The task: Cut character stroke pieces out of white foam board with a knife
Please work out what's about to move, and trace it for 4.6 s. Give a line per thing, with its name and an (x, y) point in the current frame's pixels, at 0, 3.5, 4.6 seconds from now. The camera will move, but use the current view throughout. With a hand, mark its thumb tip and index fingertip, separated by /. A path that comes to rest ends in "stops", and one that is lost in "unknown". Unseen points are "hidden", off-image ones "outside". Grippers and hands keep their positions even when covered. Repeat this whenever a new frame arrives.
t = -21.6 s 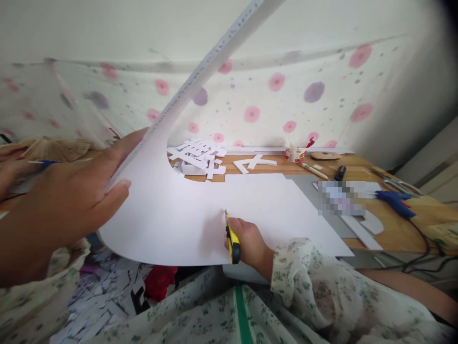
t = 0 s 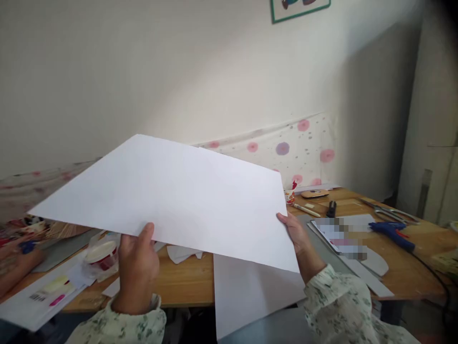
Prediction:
long white foam board: (179, 196) (180, 286) (180, 293)
short white foam board: (254, 291) (247, 266) (256, 266)
left hand: (152, 222)/(143, 212) (196, 314)/(190, 289) (211, 326)/(211, 325)
right hand: (277, 214)/(270, 209) (292, 253)/(294, 247) (300, 260)/(304, 257)

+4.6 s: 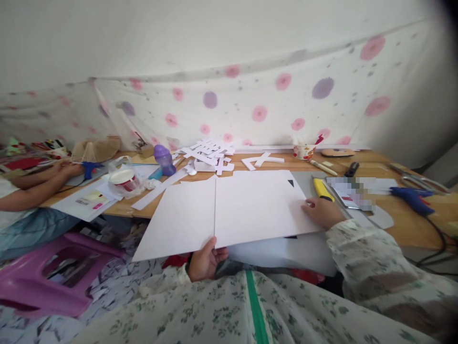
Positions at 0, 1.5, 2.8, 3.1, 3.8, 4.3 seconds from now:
long white foam board: (193, 215) (240, 74) hidden (218, 167) (218, 171) (223, 171)
short white foam board: (261, 205) (247, 171) hidden (280, 150) (289, 135) (286, 139)
yellow utility knife: (322, 190) (322, 190) hidden (314, 182) (281, 144) (264, 142)
left hand: (219, 238)/(219, 237) (212, 136)/(206, 132) unknown
right hand: (302, 205)/(306, 204) (296, 160)/(295, 158) unknown

